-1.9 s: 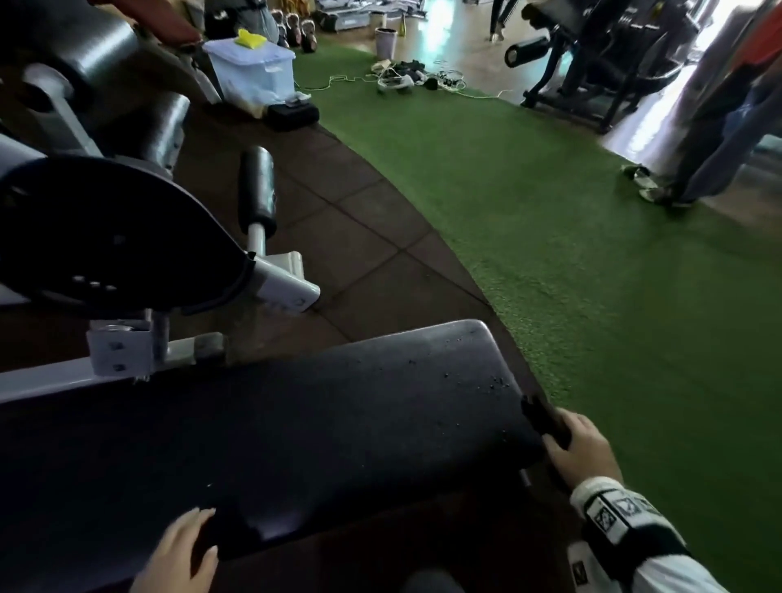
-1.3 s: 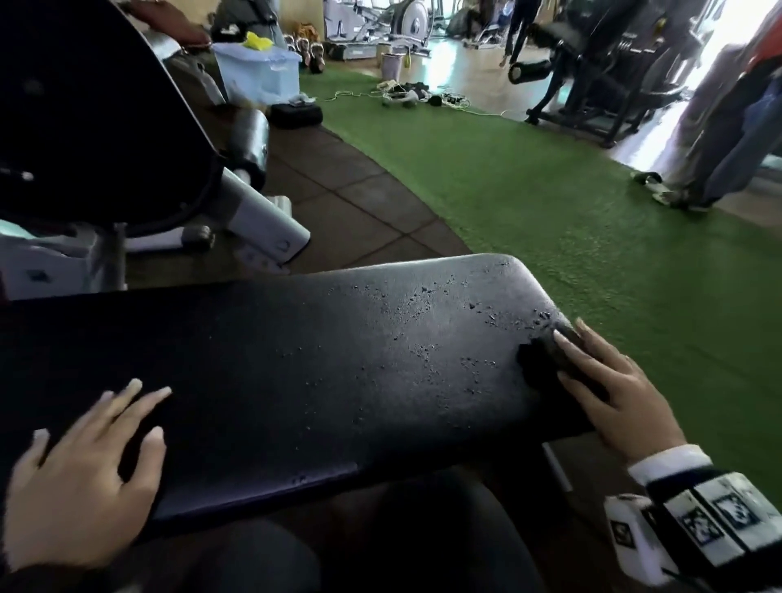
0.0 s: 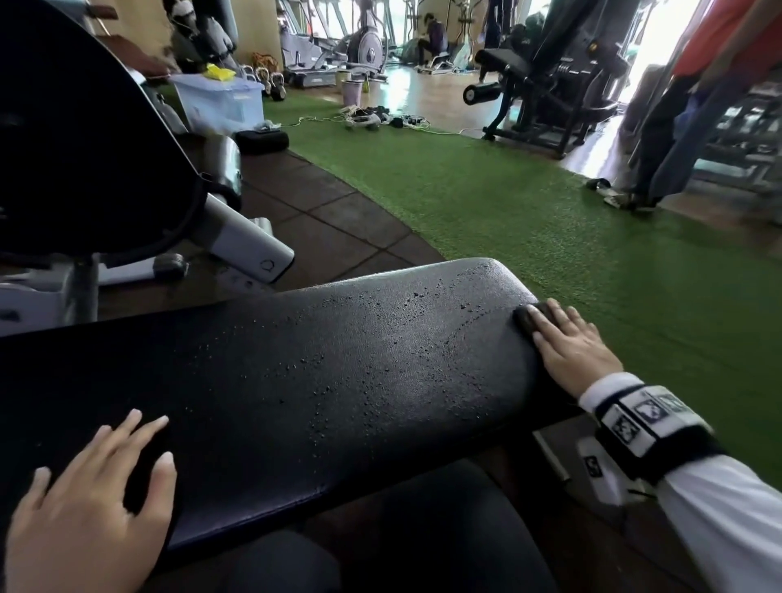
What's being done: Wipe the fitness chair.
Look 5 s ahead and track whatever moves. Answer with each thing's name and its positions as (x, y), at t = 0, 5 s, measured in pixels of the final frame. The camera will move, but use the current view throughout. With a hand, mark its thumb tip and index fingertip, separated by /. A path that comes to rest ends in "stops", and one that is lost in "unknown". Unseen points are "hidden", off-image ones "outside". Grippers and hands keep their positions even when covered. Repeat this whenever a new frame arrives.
right hand: (534, 333)/(530, 304) (541, 331)/(513, 316)

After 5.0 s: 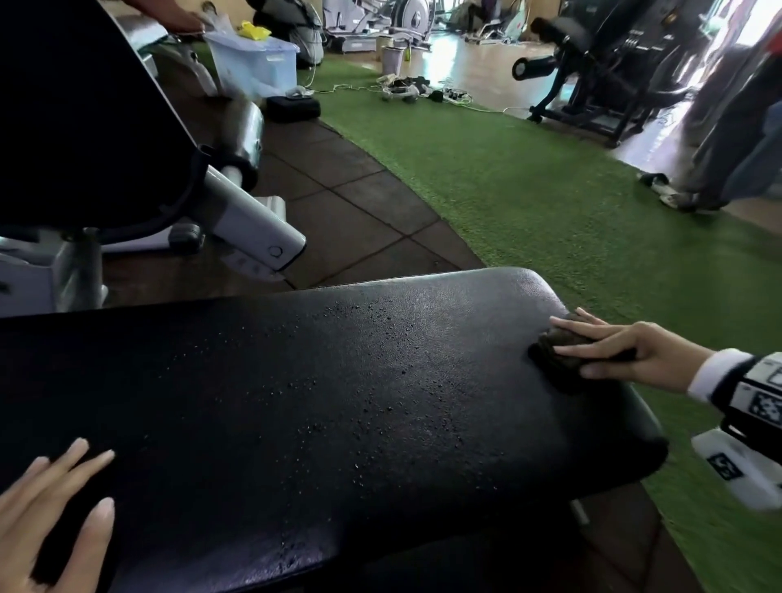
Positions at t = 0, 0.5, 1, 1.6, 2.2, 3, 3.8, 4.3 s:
dark brown cleaning cloth: (574, 351) (534, 280) (457, 272) (332, 291) (418, 315) (404, 321) (379, 344) (393, 353)
right hand: (587, 379)/(552, 351) (530, 292)/(512, 265) (445, 268)/(443, 267) (327, 289)/(317, 274) (437, 325)/(400, 301) (419, 337)/(378, 317) (385, 357)/(343, 336) (393, 368)/(362, 333)

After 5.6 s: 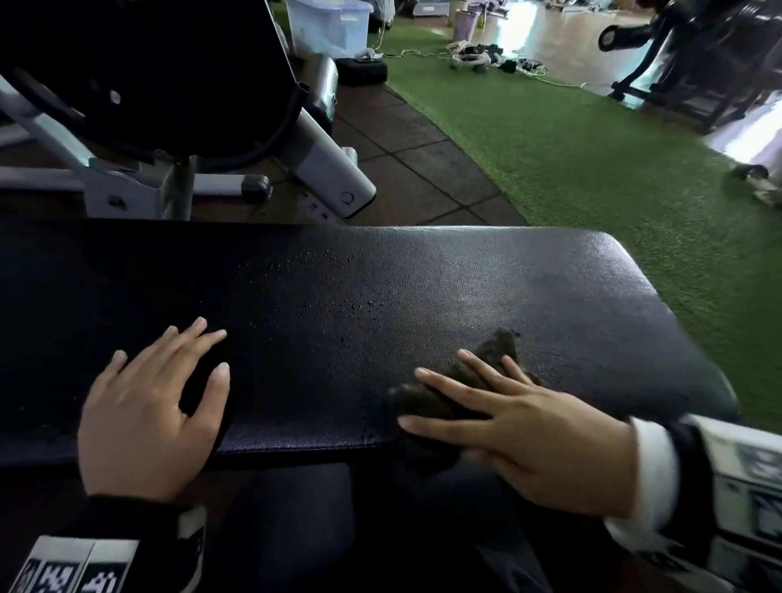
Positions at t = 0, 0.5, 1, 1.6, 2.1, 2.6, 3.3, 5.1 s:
dark brown cleaning cloth: (455, 399) (517, 343) (579, 387) (568, 406) (595, 406) (542, 403) (492, 391) hidden
left hand: (224, 369)/(224, 334) (226, 367)/(226, 331) (222, 364)/(219, 326) (360, 374)/(356, 339) (636, 456)/(620, 393) (563, 435)/(595, 418) (533, 392)/(509, 362) unknown
right hand: (460, 443)/(410, 422) (513, 362)/(474, 332) (580, 426)/(540, 374) (536, 451)/(517, 389) (704, 366)/(683, 337) (684, 363)/(669, 333) (676, 367)/(673, 334) unknown

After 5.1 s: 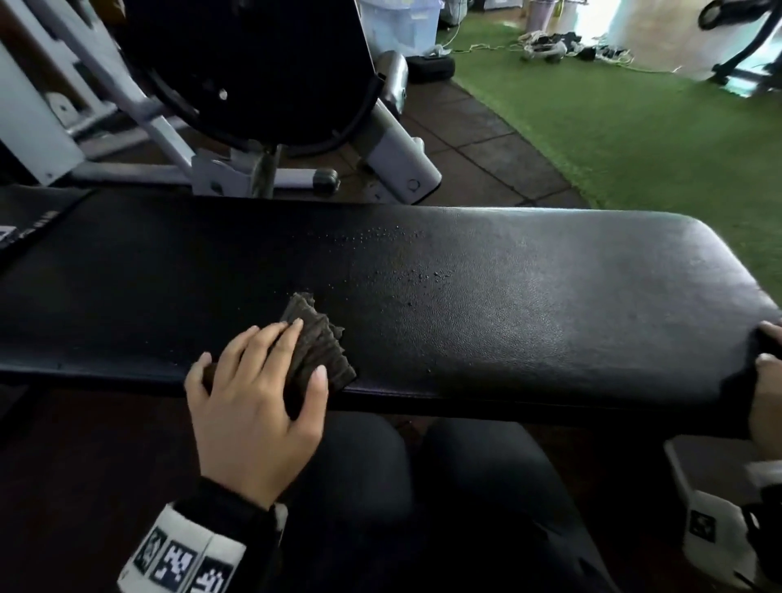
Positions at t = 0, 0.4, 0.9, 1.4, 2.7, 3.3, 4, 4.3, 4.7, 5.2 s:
dark brown cleaning cloth: hidden hidden hidden hidden hidden (397, 327) (372, 221) (451, 224) (368, 264) (441, 221)

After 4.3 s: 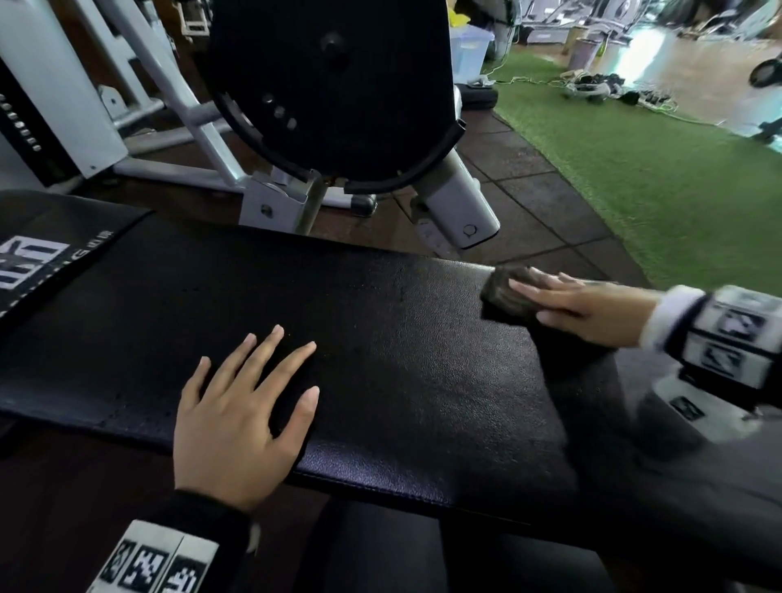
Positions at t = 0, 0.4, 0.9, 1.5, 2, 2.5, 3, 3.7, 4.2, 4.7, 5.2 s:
dark brown cleaning cloth: (532, 297) (445, 337) (521, 293) (458, 279) (545, 274) (453, 259) (357, 246) (413, 269) (301, 290) (389, 254) (340, 314)
left hand: (312, 394)/(311, 352) (310, 393)/(310, 352) (311, 393)/(310, 352) (310, 394)/(312, 353) (164, 347)/(170, 312) stops
right hand: (535, 317)/(507, 283) (439, 357)/(402, 330) (520, 316)/(499, 280) (451, 293)/(431, 261) (552, 275)/(540, 262) (451, 254)/(438, 251) (352, 242)/(340, 230) (432, 283)/(389, 261) (312, 309)/(267, 298) (399, 258)/(364, 236) (354, 336)/(301, 322)

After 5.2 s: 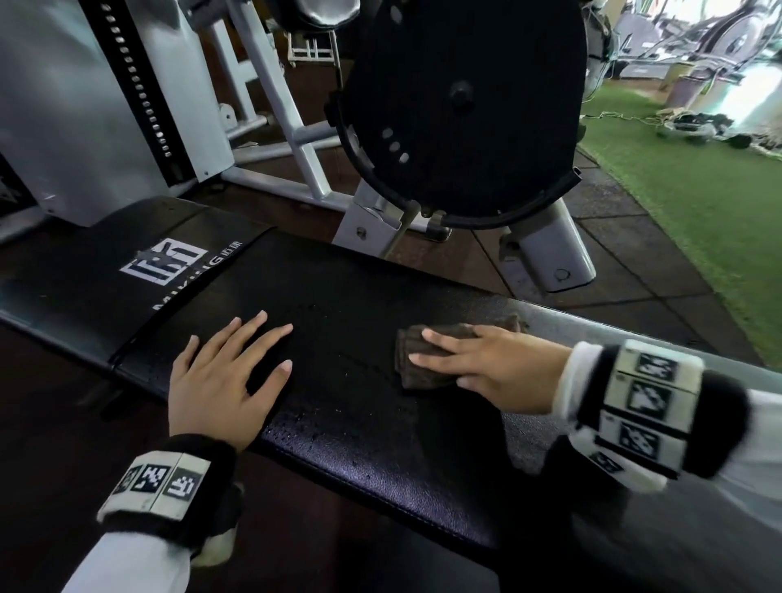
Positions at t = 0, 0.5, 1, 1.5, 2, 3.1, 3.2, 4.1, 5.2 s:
dark brown cleaning cloth: (450, 355) (476, 366) (470, 404) (432, 451) (354, 402) (295, 428) (354, 455) (339, 452) (268, 389)
left hand: (286, 361)/(289, 327) (380, 372)/(362, 334) (490, 434)/(481, 416) (464, 490)/(467, 408) (388, 401)/(389, 359) (339, 435)/(336, 391) (399, 464)/(397, 415) (355, 428)/(276, 425) (293, 376)/(269, 333)
right hand: (457, 377)/(407, 355) (554, 321)/(544, 296) (558, 327)/(546, 298) stops

